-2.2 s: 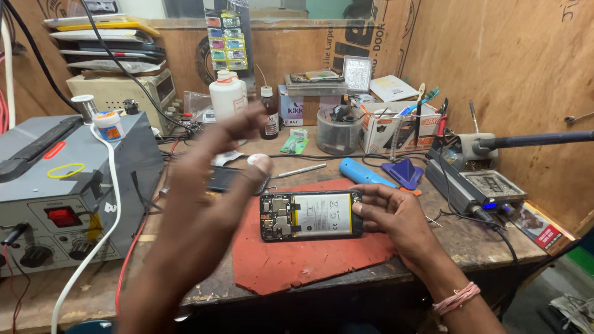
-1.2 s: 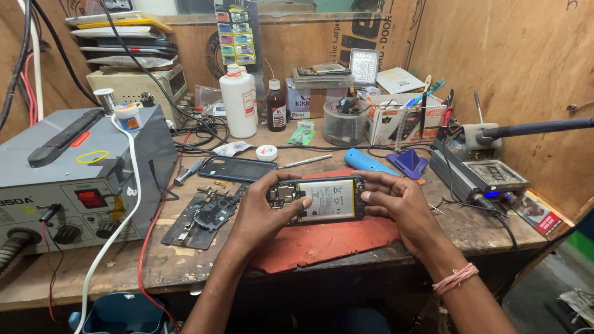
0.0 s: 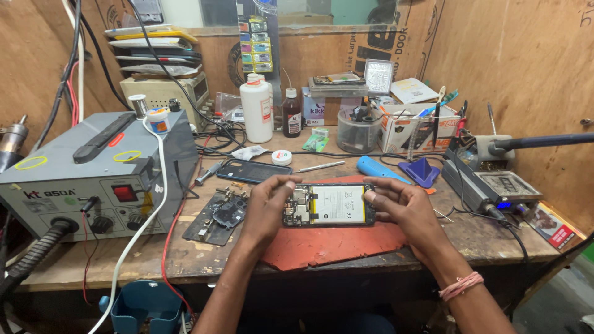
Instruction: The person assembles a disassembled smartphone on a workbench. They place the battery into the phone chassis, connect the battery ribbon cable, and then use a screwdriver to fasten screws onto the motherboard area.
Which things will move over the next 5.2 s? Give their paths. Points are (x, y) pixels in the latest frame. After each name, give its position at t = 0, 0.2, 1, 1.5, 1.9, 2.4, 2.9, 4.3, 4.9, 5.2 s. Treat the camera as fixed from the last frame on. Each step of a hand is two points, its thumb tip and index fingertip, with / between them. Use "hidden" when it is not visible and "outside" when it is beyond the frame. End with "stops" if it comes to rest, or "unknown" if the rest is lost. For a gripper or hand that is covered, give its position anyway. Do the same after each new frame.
opened smartphone with exposed battery: (327, 206) (325, 209) (328, 222) (339, 218) (362, 197) (349, 215) (347, 221) (342, 218) stops
left hand: (289, 183)/(300, 182) (292, 194)/(301, 184) (245, 172)/(250, 164) (276, 200)/(278, 191) (280, 211)/(280, 208) (272, 199)/(268, 196) (212, 201)/(215, 170) (257, 211)/(234, 187) (254, 211)/(240, 193) (257, 214)/(245, 192)
right hand: (368, 197)/(364, 183) (353, 218)/(356, 181) (340, 242)/(344, 197) (359, 212)/(358, 195) (383, 191)/(382, 181) (373, 199)/(371, 189) (352, 226)/(356, 195) (349, 236)/(351, 201) stops

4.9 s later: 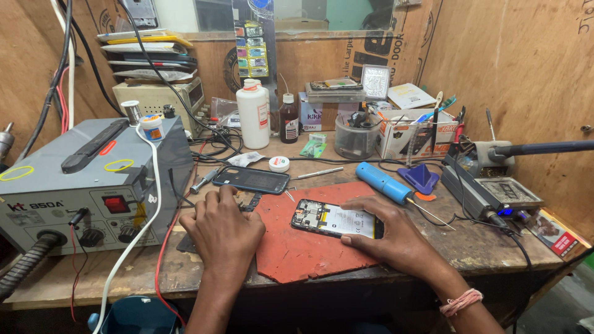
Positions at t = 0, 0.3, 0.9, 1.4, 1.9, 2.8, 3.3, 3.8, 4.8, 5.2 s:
opened smartphone with exposed battery: (338, 221) (338, 221) (338, 222) (338, 222) (337, 223) (333, 228) (332, 228) (332, 229) (341, 234) (337, 227)
black plastic motherboard cover: (249, 204) (249, 204) (249, 204) (249, 204) (249, 204) (243, 222) (247, 207) (309, 191) (337, 218) (325, 203)
left hand: (246, 216)/(231, 198) (249, 220)/(236, 197) (251, 225)/(260, 194) (226, 209)/(241, 191) (250, 228)/(224, 215) (248, 232)/(235, 207) (242, 213)/(242, 204) (294, 192)/(300, 184) (322, 223)/(321, 196) (307, 206)/(308, 187)
right hand: (344, 240)/(347, 208) (345, 240)/(347, 207) (346, 240)/(354, 201) (348, 242)/(355, 196) (360, 245)/(355, 194) (358, 246)/(346, 204) (358, 247)/(345, 204) (343, 247)/(340, 210) (355, 221)/(351, 223) (346, 241)/(349, 212)

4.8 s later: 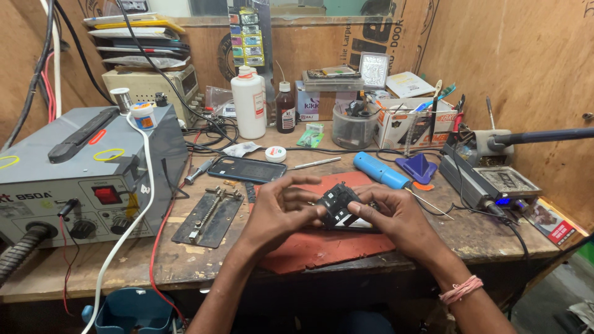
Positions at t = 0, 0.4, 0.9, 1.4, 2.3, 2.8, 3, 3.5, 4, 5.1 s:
black plastic motherboard cover: (338, 204) (326, 188) (272, 168) (271, 167) (298, 184) (324, 207) (326, 212) (321, 214) (319, 214) (315, 215)
left hand: (320, 211)/(319, 185) (305, 195)/(306, 176) (264, 177)/(257, 163) (266, 180)/(258, 163) (299, 186)/(310, 187) (318, 211)/(320, 210) (322, 217)/(321, 212) (324, 216)/(317, 215) stops
right hand: (353, 209)/(348, 211) (344, 229)/(347, 201) (324, 202)/(326, 190) (291, 186)/(302, 180) (350, 199)/(347, 193) (355, 213)/(352, 206) (351, 216)/(348, 208) (344, 225)/(343, 216) (339, 235)/(337, 225) (335, 236)/(334, 226)

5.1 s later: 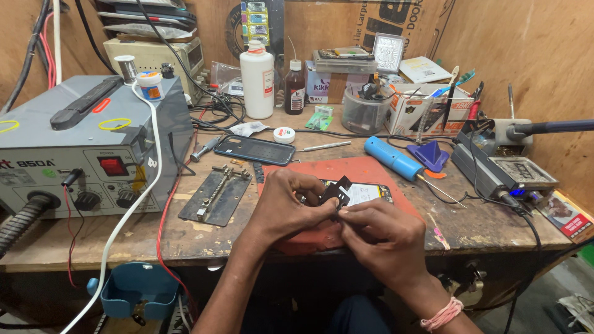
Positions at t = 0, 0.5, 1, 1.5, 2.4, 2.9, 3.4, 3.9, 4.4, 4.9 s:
right hand: (346, 220)/(346, 210) (347, 220)/(348, 212) (344, 225)/(346, 216) (349, 217)/(349, 209) (341, 228)/(341, 220) (338, 231)/(339, 225) (338, 229)/(339, 221) (339, 228)/(339, 221) (341, 212)/(342, 203) (350, 201)/(352, 193)

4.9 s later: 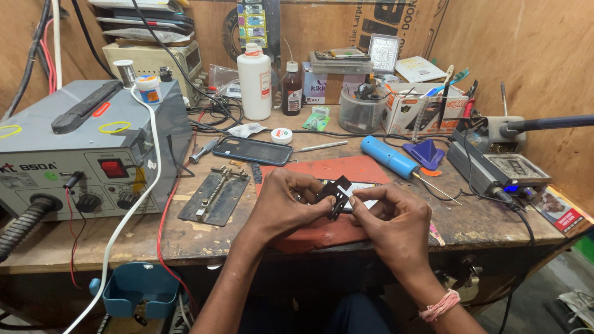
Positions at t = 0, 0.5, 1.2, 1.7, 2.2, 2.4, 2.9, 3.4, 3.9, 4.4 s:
black plastic motherboard cover: (334, 196) (333, 195) (331, 190) (334, 199) (332, 200) (329, 191) (295, 165) (293, 181) (303, 183) (289, 167)
left hand: (331, 202)/(327, 198) (329, 201)/(324, 198) (325, 197)/(324, 192) (312, 199)/(333, 188) (314, 200)/(331, 190) (324, 195)/(329, 184) (285, 162)/(285, 147) (277, 168)/(272, 162) (284, 169)/(281, 162) (276, 161)/(273, 154)
right hand: (354, 201)/(355, 194) (349, 210)/(348, 200) (352, 215)/(354, 213) (368, 196)/(370, 191) (370, 194)/(367, 188) (374, 190)/(372, 184) (377, 180)/(369, 172) (362, 165)/(360, 155) (350, 183)/(353, 163) (335, 215)/(336, 172)

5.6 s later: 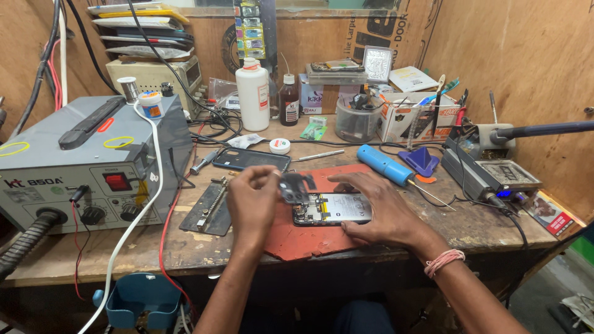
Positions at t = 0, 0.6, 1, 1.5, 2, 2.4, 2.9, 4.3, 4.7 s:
opened smartphone with exposed battery: (338, 209) (339, 209) (339, 208) (339, 208) (339, 209) (341, 202) (346, 190) (360, 185) (351, 195)
black plastic motherboard cover: (294, 187) (310, 205) (310, 206) (313, 207) (311, 206) (313, 197) (323, 188) (335, 179) (325, 193)
left hand: (276, 173)/(273, 170) (296, 191)/(292, 188) (314, 201)/(307, 190) (316, 204)/(307, 200) (312, 199)/(306, 195) (312, 193)/(300, 186) (323, 197)/(315, 179) (324, 199)/(325, 191) (327, 212)/(324, 190)
right hand: (347, 230)/(334, 181) (347, 229)/(333, 180) (347, 229)/(333, 179) (346, 228)/(333, 178) (347, 228)/(334, 179) (345, 222)/(338, 169) (335, 199)/(347, 177) (347, 176)/(357, 164) (335, 188)/(343, 174)

